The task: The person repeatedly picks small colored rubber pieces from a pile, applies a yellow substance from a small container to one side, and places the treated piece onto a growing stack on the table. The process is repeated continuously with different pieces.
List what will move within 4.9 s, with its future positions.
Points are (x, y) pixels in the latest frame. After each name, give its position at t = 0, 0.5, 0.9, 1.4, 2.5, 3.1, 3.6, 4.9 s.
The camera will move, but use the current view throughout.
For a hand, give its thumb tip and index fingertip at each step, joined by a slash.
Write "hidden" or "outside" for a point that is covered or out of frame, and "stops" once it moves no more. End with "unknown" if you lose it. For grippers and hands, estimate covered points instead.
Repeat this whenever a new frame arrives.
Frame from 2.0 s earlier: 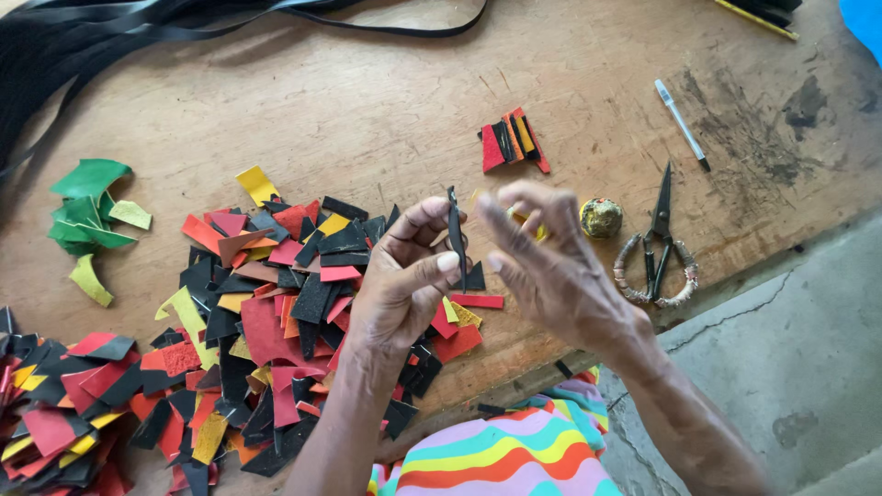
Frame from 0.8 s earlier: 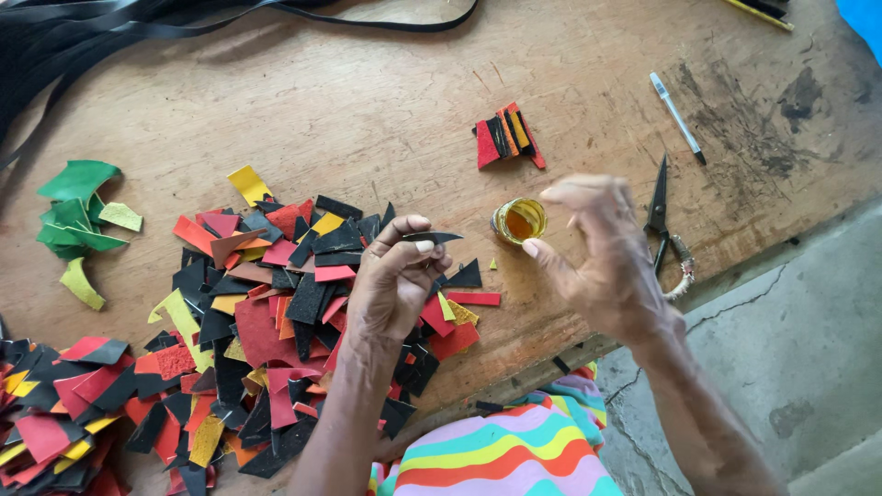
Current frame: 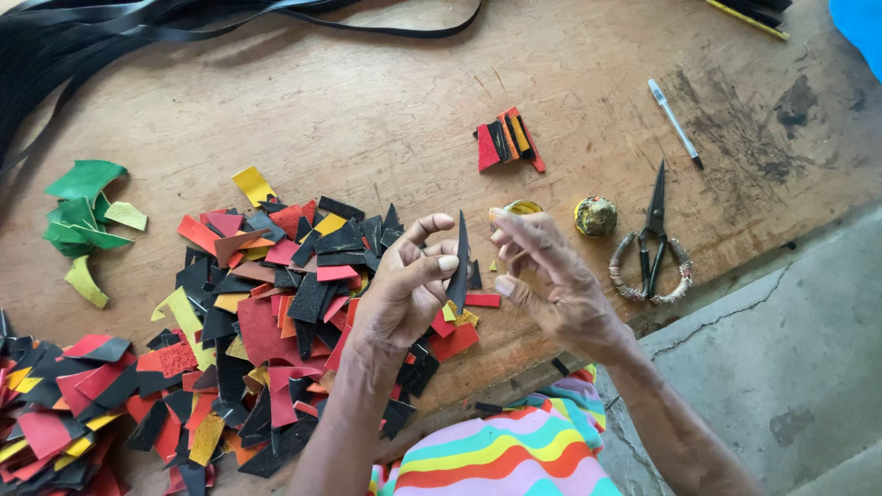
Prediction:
long pointed black rubber piece: (460, 262) (457, 260) (448, 247) (452, 258) (481, 165) (491, 144) (478, 143) (478, 143)
left hand: (450, 261)/(448, 219) (447, 260)/(447, 216) (436, 249)/(439, 204) (446, 259)/(449, 209) (476, 150)/(481, 133) (496, 140)/(503, 127) (465, 125)/(472, 96) (416, 269)/(407, 263)
right hand: (494, 289)/(496, 217) (483, 307)/(470, 238) (486, 311)/(470, 261) (515, 266)/(478, 226) (614, 211)/(648, 151) (633, 212)/(679, 145) (621, 223)/(663, 153) (526, 260)/(518, 232)

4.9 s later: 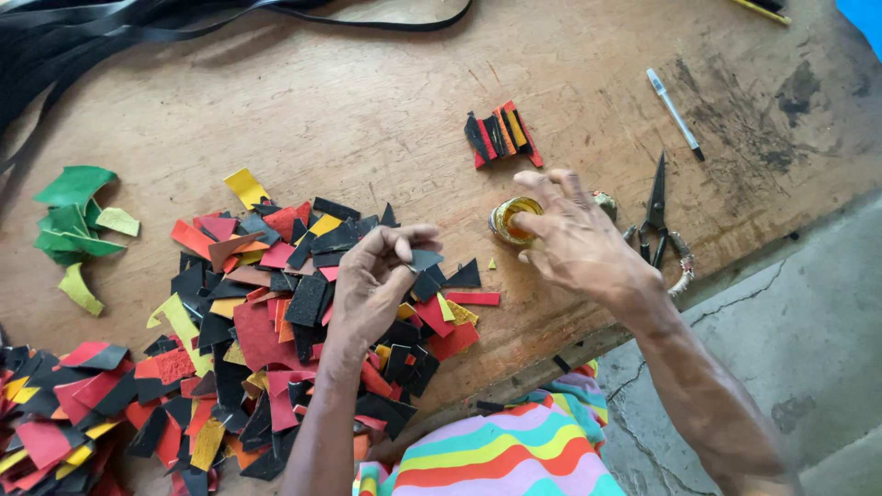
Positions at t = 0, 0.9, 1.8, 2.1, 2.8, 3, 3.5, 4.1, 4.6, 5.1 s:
rectangular black rubber piece: (425, 259) (467, 257) (450, 243) (456, 252) (448, 280) (453, 287) (442, 270) (441, 272) (449, 294) (440, 259)
left hand: (414, 265)/(405, 260) (451, 275)/(458, 238) (439, 254)/(436, 217) (455, 264)/(450, 235) (438, 275)/(445, 250) (448, 280)/(448, 254) (439, 265)/(432, 239) (436, 267)/(438, 236) (445, 288)/(448, 256) (437, 257)/(432, 238)
right hand: (527, 253)/(518, 224) (498, 337)/(497, 229) (477, 337)/(474, 283) (482, 277)/(522, 205) (488, 317)/(481, 258) (485, 313)/(471, 258) (501, 308)/(460, 287) (497, 290)/(465, 259) (489, 291)/(463, 261) (485, 325)/(453, 296)

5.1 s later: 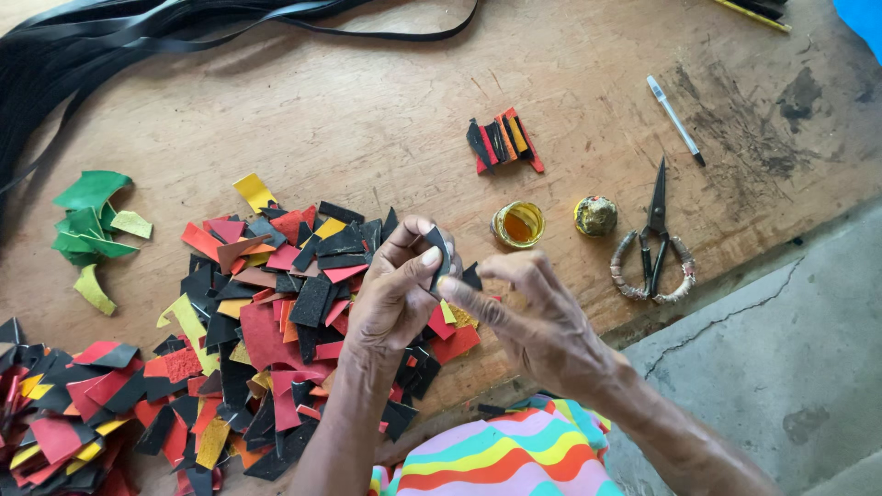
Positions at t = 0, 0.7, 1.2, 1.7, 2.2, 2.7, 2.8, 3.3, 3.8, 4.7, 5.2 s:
rectangular black rubber piece: (437, 258) (479, 115) (480, 114) (479, 126) (462, 144) stops
triangular black rubber piece: (471, 277) (471, 277) (471, 277) (471, 277) (471, 277) (471, 277) (471, 276) (430, 258) (474, 272) (461, 266) (455, 261)
left hand: (434, 256)/(429, 237) (469, 133)/(476, 126) (476, 142)/(483, 130) (463, 165)/(482, 152) (390, 204)/(393, 199) (461, 286)/(461, 273) (471, 280)/(469, 275) (422, 252)/(414, 232) (466, 279)/(470, 262) (448, 272)/(451, 244) (441, 268)/(446, 241)
right hand: (481, 323)/(447, 292) (570, 275)/(541, 243) (575, 269)/(550, 239) (565, 282)/(551, 255) (518, 291)/(504, 242) (536, 275)/(535, 229) (531, 272)/(525, 229) (523, 252)/(514, 224) (532, 258)/(522, 226) (481, 349)/(476, 246) (477, 353)/(458, 300)

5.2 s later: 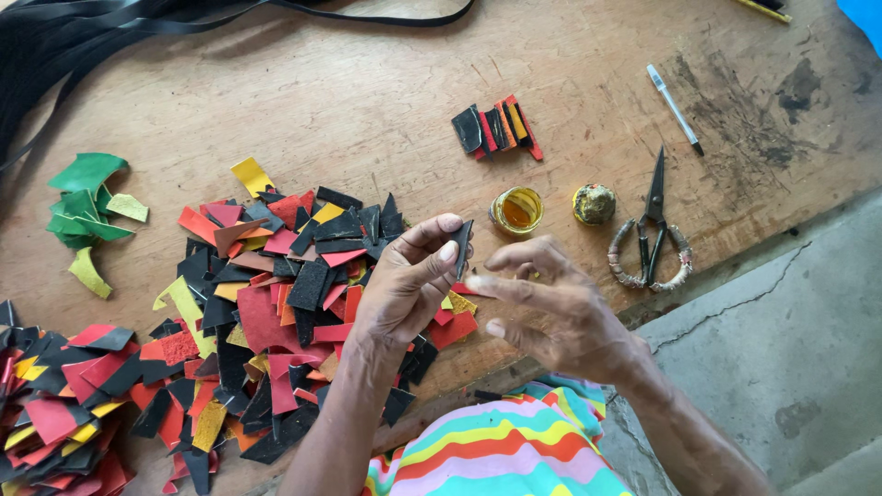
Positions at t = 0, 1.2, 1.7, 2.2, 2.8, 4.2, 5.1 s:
triangular black rubber piece: (460, 247) (466, 261) (464, 271) (457, 261) (460, 274) (478, 118) (462, 127)
left hand: (449, 250)/(453, 224) (453, 269)/(462, 239) (454, 279)/(457, 244) (447, 268)/(449, 237) (454, 284)/(454, 247) (457, 132)/(484, 115) (459, 146)/(461, 128)
right hand: (485, 335)/(468, 279) (499, 274)/(492, 220) (497, 290)/(474, 264) (493, 293)/(476, 258) (491, 237)/(476, 192) (602, 211)/(610, 167) (576, 248)/(586, 198)

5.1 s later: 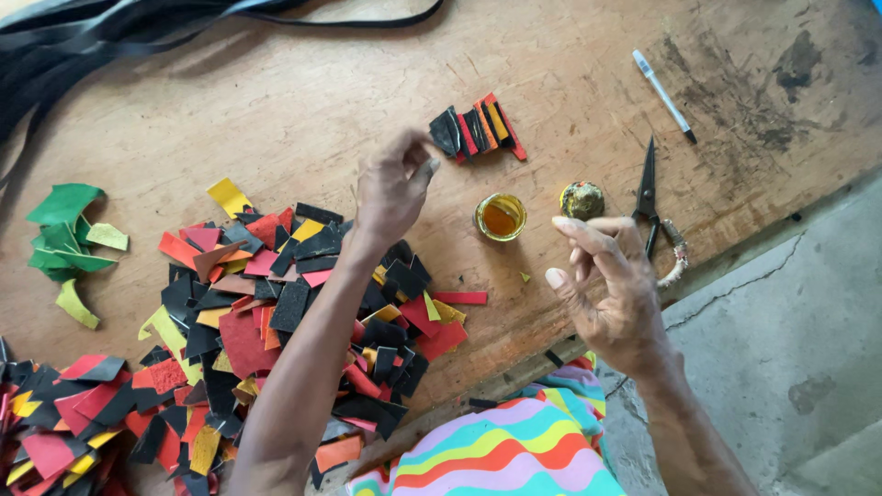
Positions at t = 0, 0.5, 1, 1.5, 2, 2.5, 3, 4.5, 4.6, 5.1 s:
narrow red rubber strip: (460, 298) (465, 298) (428, 279) (438, 280) (440, 277) (436, 266) (442, 278) (437, 274) (434, 273) (423, 253)
left hand: (431, 164)/(432, 145) (454, 297)/(455, 295) (416, 281)/(407, 267) (421, 292)/(427, 257) (422, 292)/(427, 254) (421, 282)/(423, 243) (427, 291)/(430, 249) (425, 279)/(422, 257) (419, 279)/(417, 257) (414, 266)/(410, 246)
right hand: (550, 271)/(557, 222) (509, 277)/(500, 230) (506, 266)/(500, 233) (476, 336)/(465, 248) (465, 351)/(442, 265) (456, 338)/(430, 275) (476, 269)/(443, 229) (462, 318)/(439, 255) (465, 319)/(435, 266) (461, 332)/(420, 304)

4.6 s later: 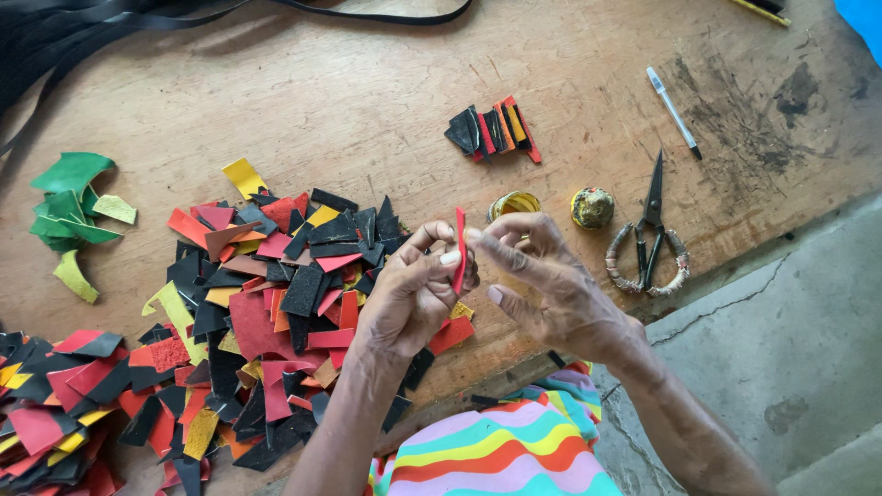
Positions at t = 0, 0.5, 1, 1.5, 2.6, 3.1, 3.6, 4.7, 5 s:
narrow red rubber strip: (460, 252) (450, 232) (459, 243) (451, 133) (468, 120) (462, 126) stops
small black rubber piece: hidden hidden hidden (433, 252) (433, 252) (433, 252) (420, 265) (433, 245) (454, 251)
left hand: (448, 255)/(445, 234) (442, 243)/(439, 225) (456, 250)/(458, 233) (446, 139)/(451, 128) (463, 125)/(464, 121) (417, 160)/(419, 154) (418, 280)/(415, 251) (422, 257)/(428, 233) (441, 265)/(446, 229)
right hand: (491, 298)/(470, 239) (485, 310)/(455, 275) (534, 197)/(529, 143) (587, 236)/(603, 182) (582, 247)/(607, 178) (565, 268)/(582, 202) (532, 271)/(532, 222) (545, 272)/(541, 242) (492, 323)/(494, 224)

